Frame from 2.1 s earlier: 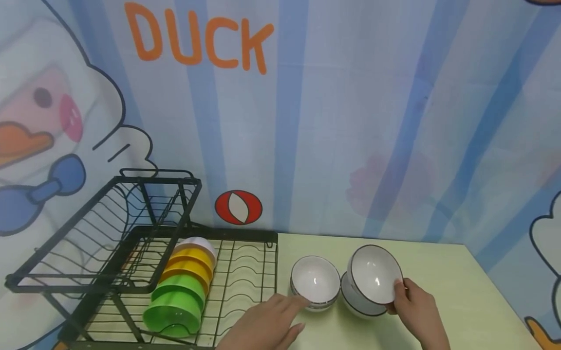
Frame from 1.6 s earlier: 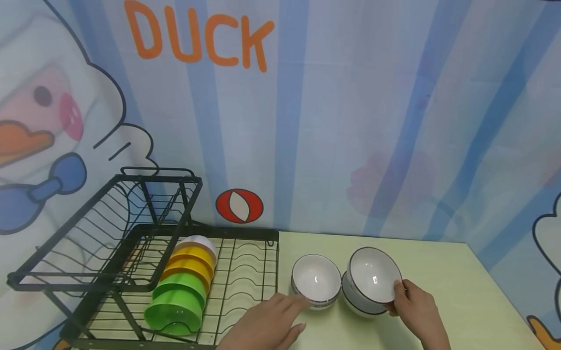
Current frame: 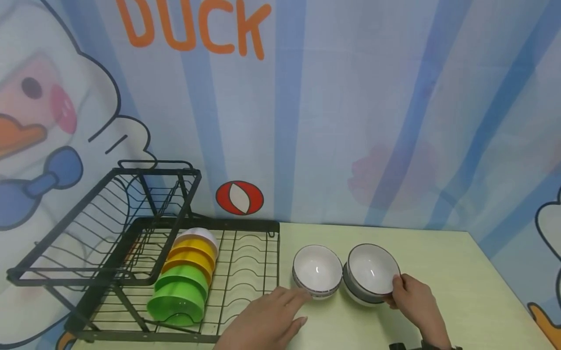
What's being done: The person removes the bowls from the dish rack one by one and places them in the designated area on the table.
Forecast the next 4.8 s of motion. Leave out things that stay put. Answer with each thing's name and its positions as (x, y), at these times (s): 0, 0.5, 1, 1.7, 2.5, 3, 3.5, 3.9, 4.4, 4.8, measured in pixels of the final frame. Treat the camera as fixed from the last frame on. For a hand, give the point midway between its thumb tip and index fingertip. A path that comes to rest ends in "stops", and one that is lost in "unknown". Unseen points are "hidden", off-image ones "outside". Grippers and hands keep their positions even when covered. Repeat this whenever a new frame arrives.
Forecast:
left hand: (306, 300) (307, 302) (306, 302) (295, 300) (247, 284) (231, 281) (221, 287) (218, 291) (211, 289) (211, 291)
right hand: (383, 273) (382, 274) (381, 276) (383, 276) (376, 269) (377, 268) (375, 271) (362, 274) (358, 289) (357, 304)

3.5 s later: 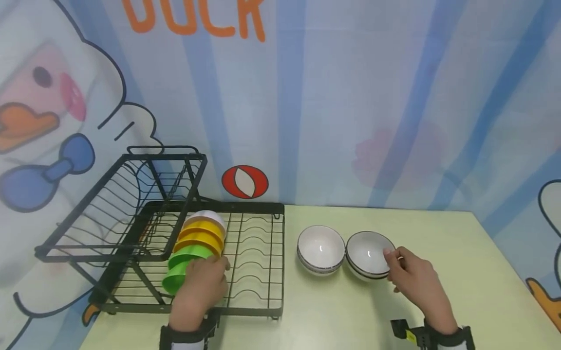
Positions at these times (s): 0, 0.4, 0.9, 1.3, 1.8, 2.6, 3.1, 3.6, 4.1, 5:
green plastic bowl: (180, 279) (180, 279) (180, 279) (180, 279) (186, 273) (187, 276) (190, 276) (191, 279) (195, 283) (209, 283)
left hand: (229, 267) (227, 270) (220, 268) (221, 270) (219, 271) (221, 279) (223, 277) (227, 276) (232, 278) (246, 279)
right hand: (376, 251) (364, 254) (360, 268) (358, 283) (355, 295) (352, 307) (350, 307) (351, 308) (349, 307) (346, 304)

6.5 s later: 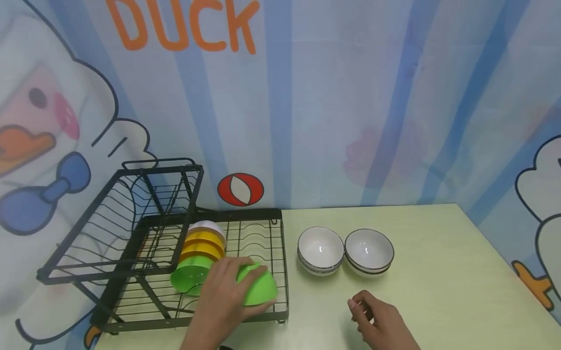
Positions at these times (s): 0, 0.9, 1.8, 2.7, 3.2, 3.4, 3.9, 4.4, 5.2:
green plastic bowl: (254, 286) (288, 293) (305, 298) (312, 296) (314, 300) (313, 302) (314, 303) (316, 301) (322, 297)
left hand: (272, 277) (302, 287) (314, 294) (315, 288) (310, 283) (304, 278) (300, 275) (295, 273) (289, 270)
right hand: (342, 294) (316, 297) (312, 292) (323, 297) (326, 298) (327, 299) (329, 300) (332, 303) (339, 305)

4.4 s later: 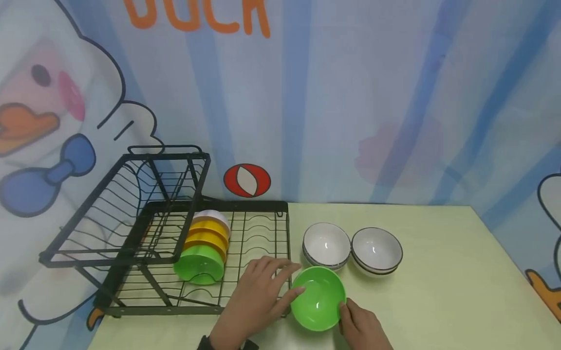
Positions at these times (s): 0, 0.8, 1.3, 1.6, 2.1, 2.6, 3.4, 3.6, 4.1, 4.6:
left hand: (299, 270) (293, 267) (287, 264) (286, 263) (274, 259) (251, 257) (239, 256) (235, 258) (231, 259) (228, 259)

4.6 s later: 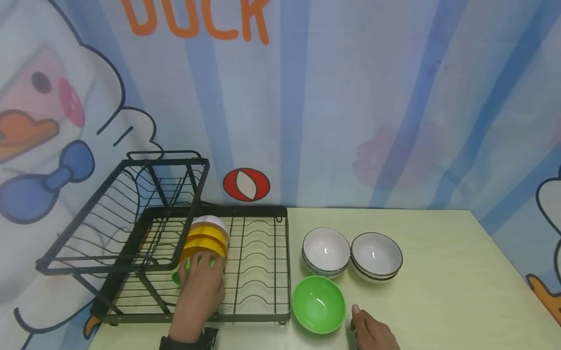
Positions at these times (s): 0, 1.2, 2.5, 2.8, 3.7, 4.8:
green plastic bowl: (195, 271) (197, 275) (209, 276) (215, 274) (243, 272) (272, 275)
left hand: (226, 265) (223, 273) (224, 270) (229, 268) (255, 263) (279, 269)
right hand: (345, 305) (347, 303) (348, 297) (346, 294) (333, 280) (314, 283)

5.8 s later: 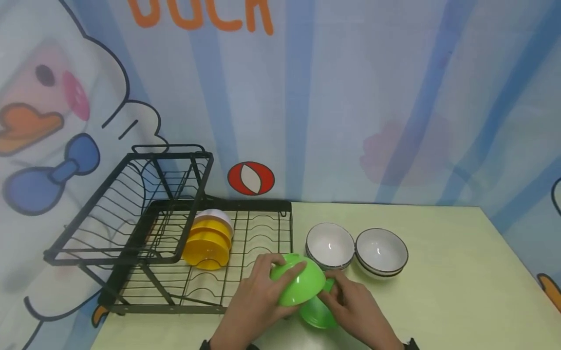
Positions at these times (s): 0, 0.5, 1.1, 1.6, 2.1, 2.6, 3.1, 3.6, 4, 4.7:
green plastic bowl: (299, 280) (306, 283) (312, 286) (321, 289) (324, 291) (329, 295) (332, 294) (327, 290) (325, 292) (324, 294)
left hand: (302, 277) (306, 281) (313, 283) (319, 283) (320, 281) (316, 277) (304, 267) (298, 262) (287, 255) (281, 252)
right hand: (316, 278) (322, 275) (326, 275) (332, 274) (337, 271) (344, 276) (348, 278) (347, 281) stops

